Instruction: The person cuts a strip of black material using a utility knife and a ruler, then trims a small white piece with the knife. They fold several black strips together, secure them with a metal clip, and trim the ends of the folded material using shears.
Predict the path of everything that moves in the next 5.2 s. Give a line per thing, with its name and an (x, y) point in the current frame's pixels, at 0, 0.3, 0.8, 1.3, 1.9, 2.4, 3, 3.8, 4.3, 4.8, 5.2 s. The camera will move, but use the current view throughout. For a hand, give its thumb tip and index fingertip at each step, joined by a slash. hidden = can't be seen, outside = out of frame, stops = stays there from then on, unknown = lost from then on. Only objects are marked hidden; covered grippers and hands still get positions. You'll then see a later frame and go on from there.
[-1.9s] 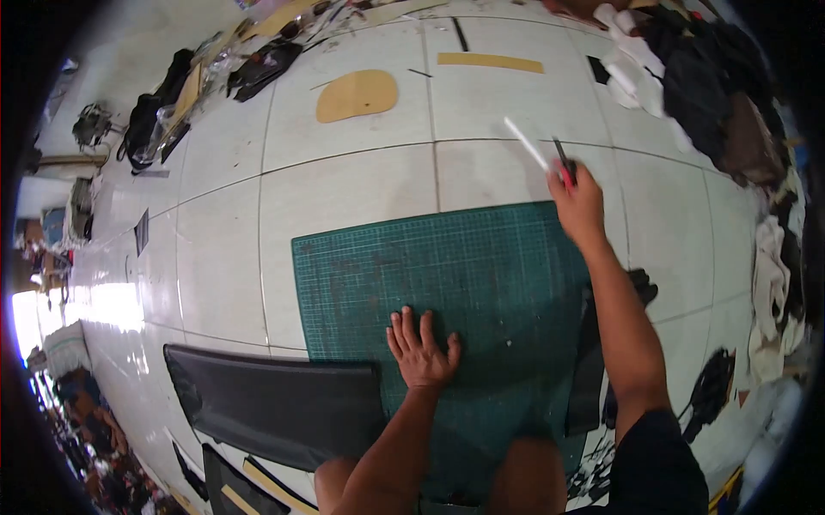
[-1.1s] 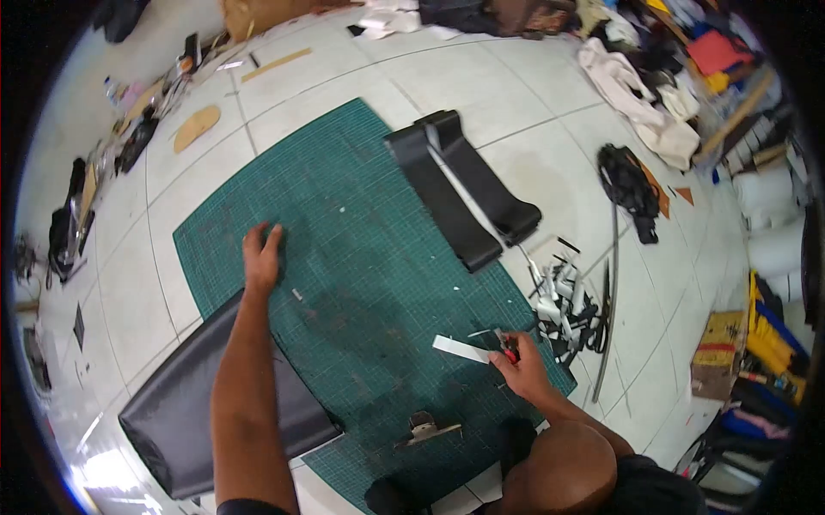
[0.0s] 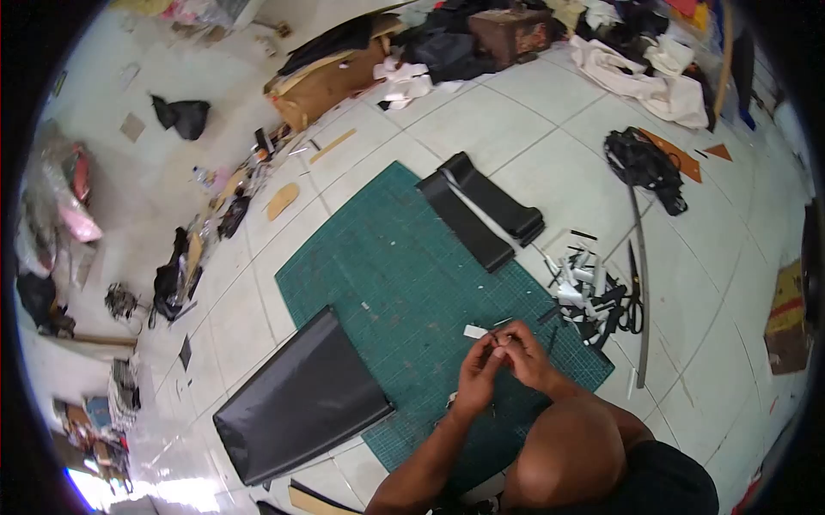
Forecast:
red utility knife: (499, 342) (514, 363) (506, 372) (510, 370) (495, 359) (470, 353) stops
left hand: (499, 350)/(501, 338) (503, 348)/(504, 334) (487, 351)/(495, 347) (485, 347)/(494, 343) (467, 345)/(476, 343) (446, 340)/(454, 335) (462, 338)/(474, 332) (457, 343)/(467, 337) (443, 341)/(453, 336) (448, 342)/(460, 339) (448, 336)/(450, 324)
right hand: (504, 338)/(498, 340) (510, 333)/(505, 336) (497, 348)/(490, 344) (499, 347)/(501, 355) (508, 350)/(495, 358) (500, 357)/(494, 356) (500, 355)/(499, 359) (494, 353)/(489, 364) (501, 351)/(486, 351) (492, 358)/(486, 365) (496, 357)/(487, 368)

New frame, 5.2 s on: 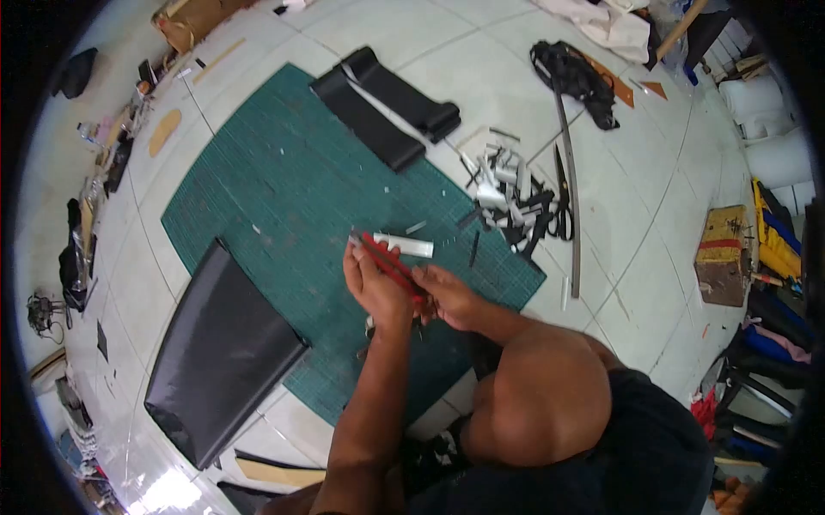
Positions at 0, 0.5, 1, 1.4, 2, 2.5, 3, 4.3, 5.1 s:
red utility knife: (388, 264) (512, 283) (479, 258) (490, 265) (509, 282) (504, 286) (496, 290) stops
white plastic blade case: (404, 245) (404, 245) (404, 245) (404, 245) (404, 245) (404, 245) (404, 245) (466, 284) (495, 313)
left hand: (355, 250)/(356, 235) (493, 258)/(497, 249) (469, 255)/(482, 247) (476, 247)/(484, 239) (516, 289)/(509, 283) (510, 295)/(502, 286) (455, 262)/(451, 258) (472, 274)/(462, 274) (500, 321)/(502, 307)
right hand: (417, 270)/(408, 285) (529, 298)/(511, 309) (503, 289)/(491, 305) (516, 297)/(507, 307) (652, 298)/(644, 298) (758, 268)/(754, 274) (672, 257)/(666, 251) (488, 313)/(486, 303) (510, 322)/(508, 314)

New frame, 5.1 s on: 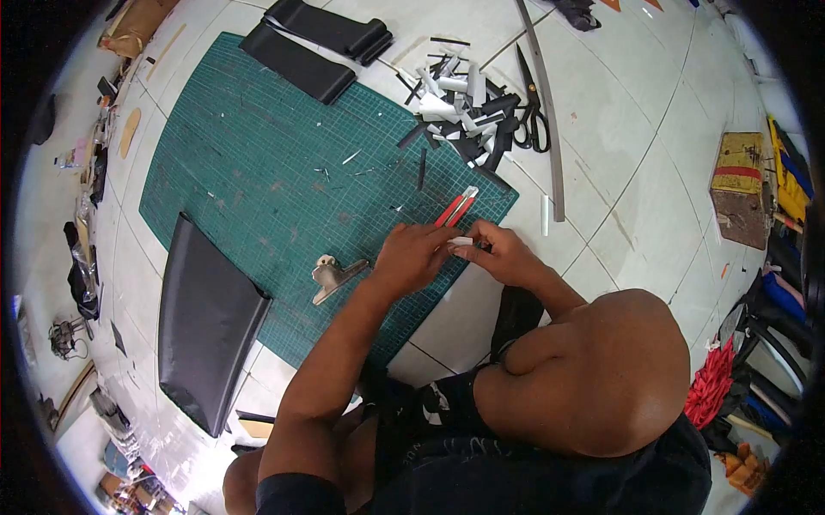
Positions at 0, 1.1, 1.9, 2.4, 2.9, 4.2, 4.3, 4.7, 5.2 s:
white plastic blade case: (452, 242) (436, 232) (432, 252) (405, 236) (417, 221) (442, 234) (442, 234) (446, 233) (447, 253)
silver replacement knife blade: hidden hidden (454, 246) (473, 215) (484, 184) stops
left hand: (451, 252)/(453, 235) (447, 241)/(447, 222) (441, 262)/(450, 246) (418, 247)/(424, 232) (428, 228)/(430, 215) (449, 239)/(450, 225) (449, 238)/(449, 224) (452, 242)/(452, 227) (457, 262)/(452, 228)
right hand: (463, 253)/(464, 243) (466, 234)/(468, 226) (463, 249)/(468, 245) (497, 216)/(498, 217) (494, 224)/(497, 207) (473, 231)/(469, 216) (475, 230)/(470, 215) (470, 237)/(464, 221) (456, 256)/(450, 236)

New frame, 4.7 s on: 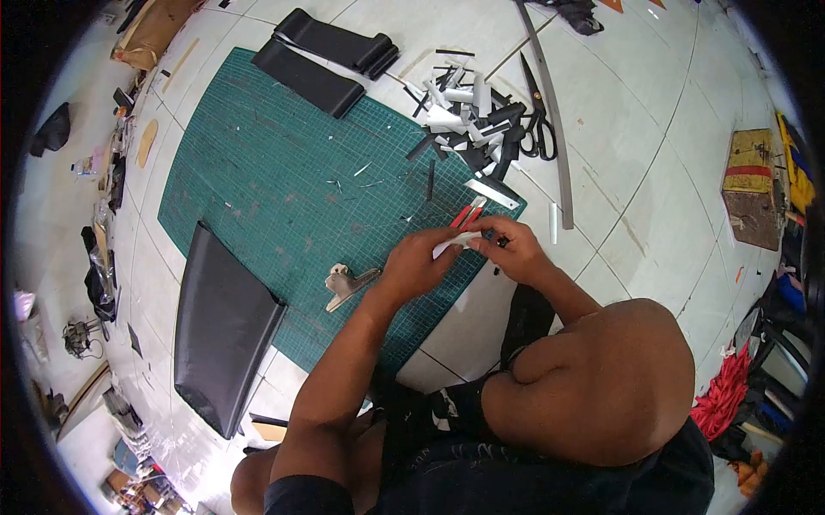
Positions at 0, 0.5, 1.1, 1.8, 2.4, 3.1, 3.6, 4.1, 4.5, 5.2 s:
red utility knife: (468, 215) (468, 215) (468, 215) (468, 215) (460, 225) (378, 191) (385, 192) (397, 192) (407, 205) (387, 207)
white plastic blade case: (454, 242) (453, 263) (160, 111) hidden hidden hidden hidden hidden hidden hidden
silver replacement knife blade: (492, 193) (492, 193) (492, 193) (490, 192) (490, 192) (451, 234) (447, 237) (444, 237) (439, 232) (422, 223)
left hand: (458, 251)/(459, 236) (464, 271)/(459, 237) (206, 155)/(194, 162) (457, 256)/(442, 230) (452, 251)/(444, 228) (376, 186)/(383, 175) (390, 190)/(391, 178) (403, 191)/(406, 182) (392, 199)/(409, 193) (370, 200)/(388, 190)
right hand: (475, 246)/(470, 231) (463, 265)/(457, 245) (486, 238)/(488, 229) (514, 205)/(523, 198) (509, 208)/(518, 204) (478, 253)/(472, 248) (471, 256)/(466, 251) (465, 256)/(462, 250) (474, 236)/(468, 218) (452, 246)/(452, 222)

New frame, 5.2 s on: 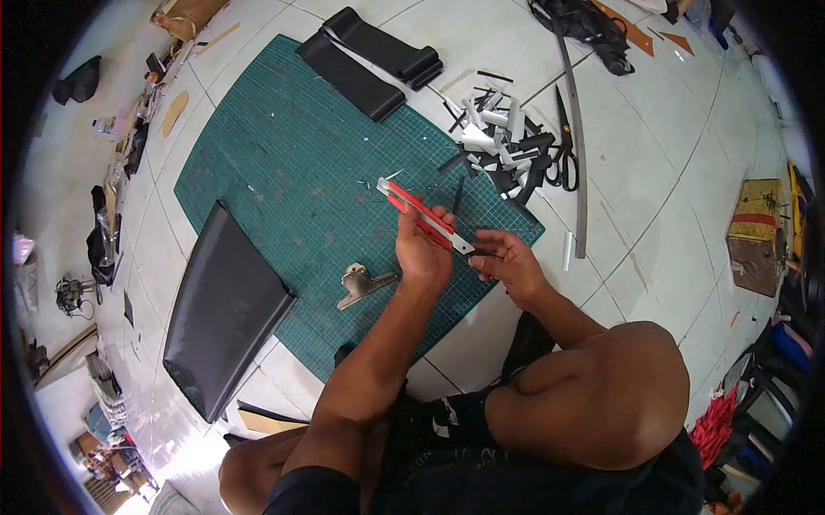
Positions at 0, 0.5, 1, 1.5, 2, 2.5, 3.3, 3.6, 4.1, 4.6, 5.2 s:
red utility knife: (418, 214) (419, 212) (448, 216) (481, 224) (480, 237) (488, 232) (481, 237) (486, 240) (488, 241) (568, 209) (610, 197)
silver replacement knife blade: (449, 234) (450, 236) (451, 223) (456, 193) (455, 196) (463, 207) (462, 215) (465, 216) (467, 220) (557, 179) (605, 172)
large metal bulldog clip: (361, 283) (361, 283) (361, 283) (361, 283) (361, 283) (361, 283) (361, 283) (361, 283) (361, 283) (361, 283) (330, 275)
left hand: (404, 205)/(422, 198) (408, 203)/(422, 197) (421, 212)/(457, 208) (464, 225)/(495, 224) (456, 215)/(486, 212) (460, 223)/(487, 217) (463, 231)/(483, 227) (463, 233)/(484, 230) (469, 237)/(485, 236) (417, 249)/(399, 223) (323, 281)/(318, 263)
right hand: (476, 259)/(477, 237) (477, 267)/(477, 241) (474, 267)/(478, 252) (487, 251)/(493, 228) (487, 252)/(478, 232) (491, 254)/(499, 235) (482, 259)/(495, 243) (485, 258)/(497, 243) (491, 259)/(501, 250) (557, 219)/(570, 207) (615, 194)/(632, 191)

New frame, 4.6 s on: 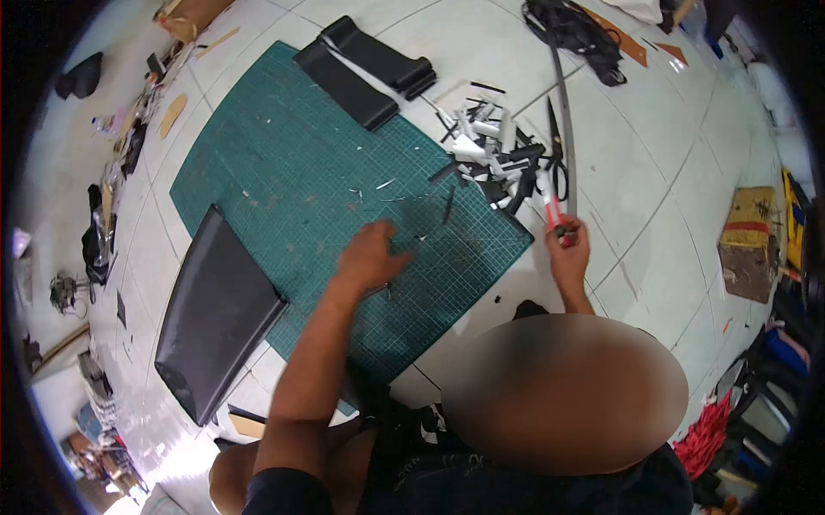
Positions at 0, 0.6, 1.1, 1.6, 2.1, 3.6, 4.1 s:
red utility knife: (557, 219) (600, 207) stops
silver replacement knife blade: (547, 189) (595, 183) stops
large metal bulldog clip: (376, 287) (322, 282) (197, 313) (228, 298) hidden hidden hidden
folded black material strips: (363, 72) (363, 72) (363, 72) (363, 72) (363, 72) (360, 37) (381, 64)
left hand: (407, 258)/(390, 231) (314, 287)/(310, 269) (197, 321)/(190, 312) (226, 299)/(213, 289) (294, 68)/(281, 59) outside (333, 33)/(331, 30)
right hand: (545, 229)/(559, 217) (605, 204)/(622, 201) (558, 120)/(563, 108) (419, 161)/(425, 147) (375, 147)/(389, 132) (407, 62)/(412, 63) (396, 114)/(417, 93)

